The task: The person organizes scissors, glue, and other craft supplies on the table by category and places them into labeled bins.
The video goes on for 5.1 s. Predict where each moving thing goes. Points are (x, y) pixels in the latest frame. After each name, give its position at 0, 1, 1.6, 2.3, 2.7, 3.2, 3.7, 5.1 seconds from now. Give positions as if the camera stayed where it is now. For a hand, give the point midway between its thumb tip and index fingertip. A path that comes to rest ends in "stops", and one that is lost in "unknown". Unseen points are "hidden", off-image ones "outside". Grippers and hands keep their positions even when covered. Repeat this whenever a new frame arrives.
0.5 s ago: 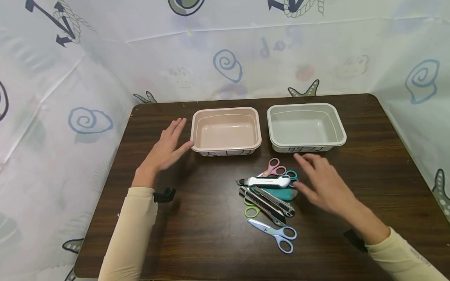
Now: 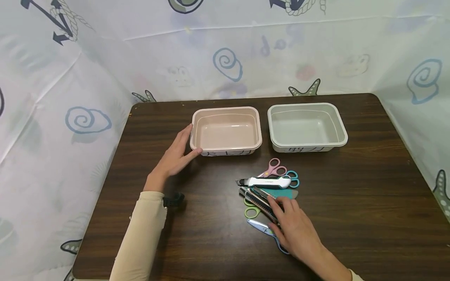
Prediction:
black and silver utility knife: (262, 205) (262, 207) (262, 207) (245, 158) (236, 141) (233, 143) stops
right hand: (262, 209) (263, 210) (265, 210) (252, 161) (241, 143) (234, 141) (233, 144) (265, 181)

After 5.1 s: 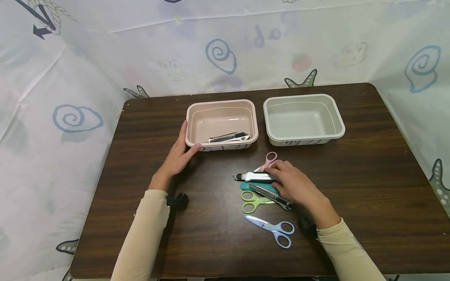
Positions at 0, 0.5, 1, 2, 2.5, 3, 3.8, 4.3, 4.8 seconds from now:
white and black utility knife: (261, 177) (261, 178) (261, 177) (239, 141) (231, 135) (226, 138) (226, 141) (231, 139) (231, 139)
right hand: (262, 176) (263, 176) (264, 177) (243, 144) (230, 135) (225, 136) (227, 137) (253, 159) (270, 184)

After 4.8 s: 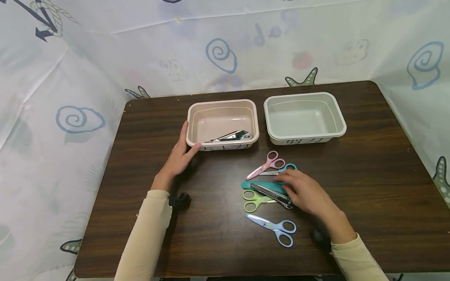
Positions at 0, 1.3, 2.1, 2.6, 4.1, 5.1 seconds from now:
teal utility knife: (269, 187) (268, 187) (270, 179) (258, 167) (224, 137) (225, 139)
right hand: (271, 183) (272, 189) (276, 182) (265, 171) (223, 135) (236, 140)

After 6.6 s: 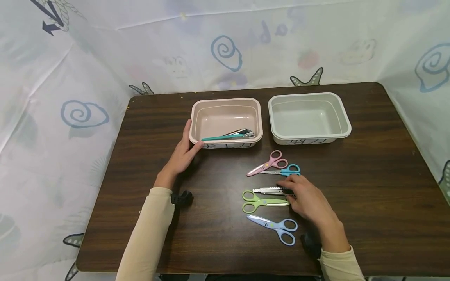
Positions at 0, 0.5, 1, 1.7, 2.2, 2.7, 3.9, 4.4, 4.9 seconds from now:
gray metal utility knife: (275, 191) (275, 190) (275, 190) (269, 169) (255, 152) (244, 137) (233, 133) stops
right hand: (277, 190) (276, 190) (276, 190) (272, 169) (259, 154) (245, 138) (234, 133) stops

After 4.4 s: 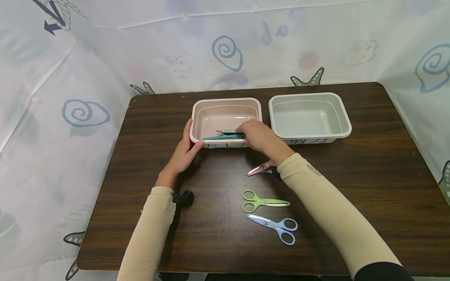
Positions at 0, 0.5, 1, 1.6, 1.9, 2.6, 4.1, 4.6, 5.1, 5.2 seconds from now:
green scissors: (262, 202) (262, 202) (262, 202) (262, 202) (262, 202) (261, 202) (277, 167) (296, 129) stops
right hand: (236, 135) (238, 134) (240, 135) (255, 175) (259, 191) (260, 203) (279, 167) (297, 132) (299, 126) (299, 126)

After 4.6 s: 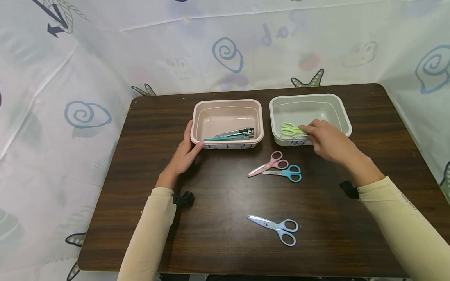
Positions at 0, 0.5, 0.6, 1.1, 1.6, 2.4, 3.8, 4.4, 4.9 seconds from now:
light blue scissors: (274, 226) (274, 226) (274, 226) (274, 226) (274, 226) (274, 226) (267, 230) (270, 217) (284, 177)
right hand: (297, 133) (300, 127) (299, 127) (298, 127) (302, 125) (269, 167) (261, 230) (265, 216) (279, 177)

